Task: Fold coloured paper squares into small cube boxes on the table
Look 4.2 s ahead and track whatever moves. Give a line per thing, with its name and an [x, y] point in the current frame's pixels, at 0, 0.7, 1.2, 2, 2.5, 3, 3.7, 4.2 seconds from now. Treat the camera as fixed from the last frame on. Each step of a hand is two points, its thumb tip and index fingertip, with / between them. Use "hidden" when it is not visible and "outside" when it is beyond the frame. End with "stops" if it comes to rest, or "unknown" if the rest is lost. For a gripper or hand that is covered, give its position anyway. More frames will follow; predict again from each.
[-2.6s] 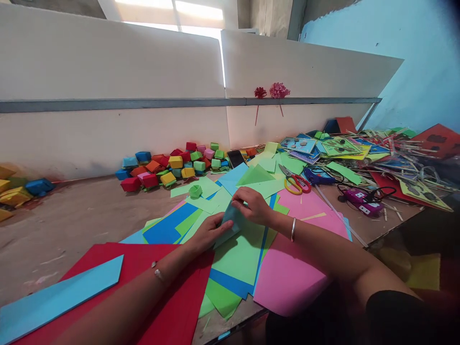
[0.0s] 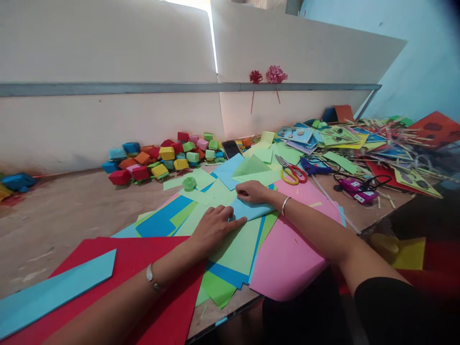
light blue paper square: [248, 210] [256, 209] [258, 209] [257, 206] [257, 207] [233, 209] [234, 214] [231, 215]
left hand: [231, 224]/[246, 219] [245, 218]/[249, 224] unknown

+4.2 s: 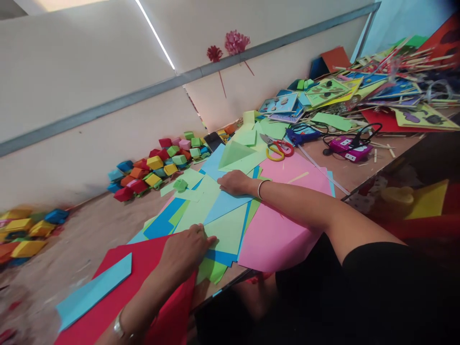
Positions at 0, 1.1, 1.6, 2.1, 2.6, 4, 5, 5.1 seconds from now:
light blue paper square: [224, 204] [207, 195] [208, 187] [201, 182] [204, 169] [205, 179] [208, 180] [210, 181]
left hand: [210, 235]/[200, 237] [200, 187]/[220, 191] [196, 182]/[220, 198] [195, 183]/[213, 188] [196, 187]/[192, 177] [190, 189]/[188, 185] [192, 185]/[192, 185] [193, 185]/[192, 181]
right hand: [220, 187]/[222, 185] [208, 178]/[207, 179] [213, 167]/[215, 172] [217, 171]/[215, 174] [212, 168]/[218, 166] [220, 178]/[213, 167] [216, 170]/[220, 168] [218, 167]/[223, 167]

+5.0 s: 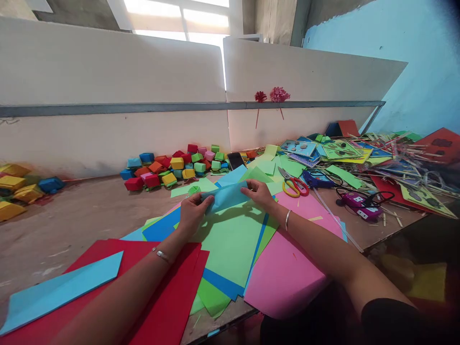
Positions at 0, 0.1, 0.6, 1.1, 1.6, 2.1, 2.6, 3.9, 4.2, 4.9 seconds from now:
light blue paper square: [229, 196] [230, 198] [229, 203] [231, 211] [230, 214] [230, 214] [231, 213] [234, 211] [232, 212] [238, 212]
left hand: [214, 197]/[212, 197] [215, 197]/[213, 193] [213, 197]/[213, 195] [214, 206]/[216, 206] [212, 211]/[216, 210] [211, 210]/[219, 212] [218, 210]/[223, 214] [224, 218]/[230, 207] stops
right hand: [240, 190]/[242, 188] [242, 187]/[245, 188] [244, 190]/[243, 192] [248, 198]/[243, 199] [247, 201]/[244, 203] [246, 201]/[242, 203] [248, 203]/[245, 204] [242, 215]/[238, 209] [239, 214]/[233, 208] [255, 225]/[252, 227]

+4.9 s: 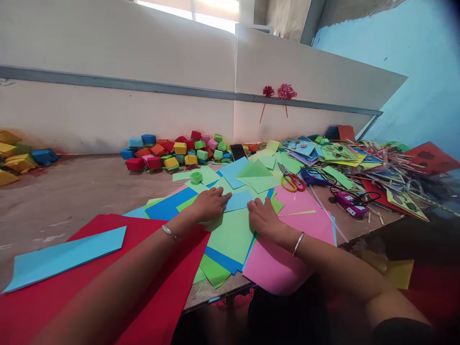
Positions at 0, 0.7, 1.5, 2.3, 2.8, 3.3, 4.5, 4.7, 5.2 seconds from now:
light blue paper square: [238, 200] [235, 200] [230, 203] [232, 200] [225, 203] [227, 203] [224, 195] [225, 188] [230, 188]
left hand: [225, 204]/[231, 195] [232, 199]/[229, 196] [227, 208]/[222, 188] [237, 224]/[234, 204] [228, 235]/[222, 217] [218, 209]/[216, 192] [220, 196]/[221, 193] [220, 197]/[223, 190] [215, 186]/[212, 177]
right hand: [254, 213]/[250, 215] [241, 201]/[239, 199] [242, 202]/[237, 200] [241, 202]/[237, 201] [243, 201]/[238, 200] [244, 198]/[238, 196] [244, 194]/[237, 198] [242, 193]/[243, 198] [244, 188]/[251, 195]

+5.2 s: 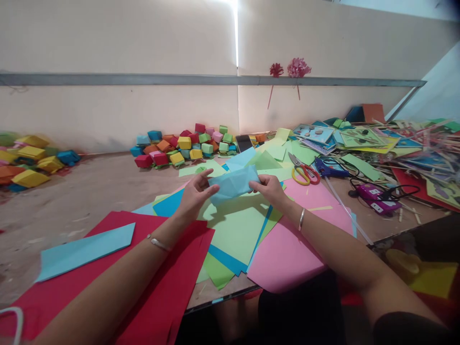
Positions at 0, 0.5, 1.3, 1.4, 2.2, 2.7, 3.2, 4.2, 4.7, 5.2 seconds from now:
light blue paper square: [234, 184] [239, 193] [237, 204] [236, 204] [240, 201] [242, 203] [243, 204] [236, 204] [227, 205] [233, 203]
left hand: [216, 182]/[215, 172] [224, 190]/[225, 188] [223, 196]/[222, 200] [222, 197]/[221, 200] [227, 200]/[235, 201] [238, 200]/[232, 197] [234, 213]/[237, 198] [236, 214]/[236, 195] [221, 218]/[214, 191] [238, 224]/[240, 214]
right hand: [249, 183]/[256, 190] [253, 177]/[251, 175] [253, 190]/[247, 192] [253, 190]/[246, 192] [250, 193]/[245, 196] [249, 193]/[244, 196] [249, 192]/[244, 195] [247, 199]/[244, 197] [243, 200]/[238, 196] [241, 199]/[239, 194]

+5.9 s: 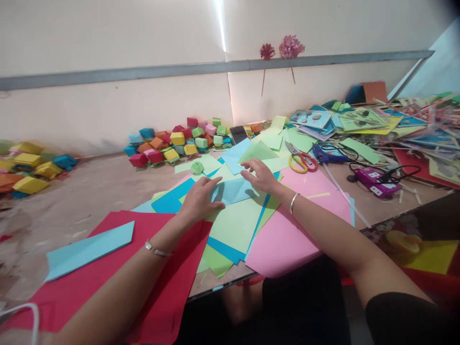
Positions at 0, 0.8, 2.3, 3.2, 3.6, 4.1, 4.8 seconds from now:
light blue paper square: [234, 191] [227, 189] [229, 180] stops
left hand: [222, 203]/[221, 178] [208, 179]/[212, 180] [217, 195]/[227, 188] [219, 199]/[222, 197] [220, 200]/[222, 197] [216, 197]/[222, 197] [226, 196]/[231, 190]
right hand: [242, 172]/[240, 168] [240, 182]/[238, 174] [239, 201]/[234, 205] [234, 190]/[241, 189] stops

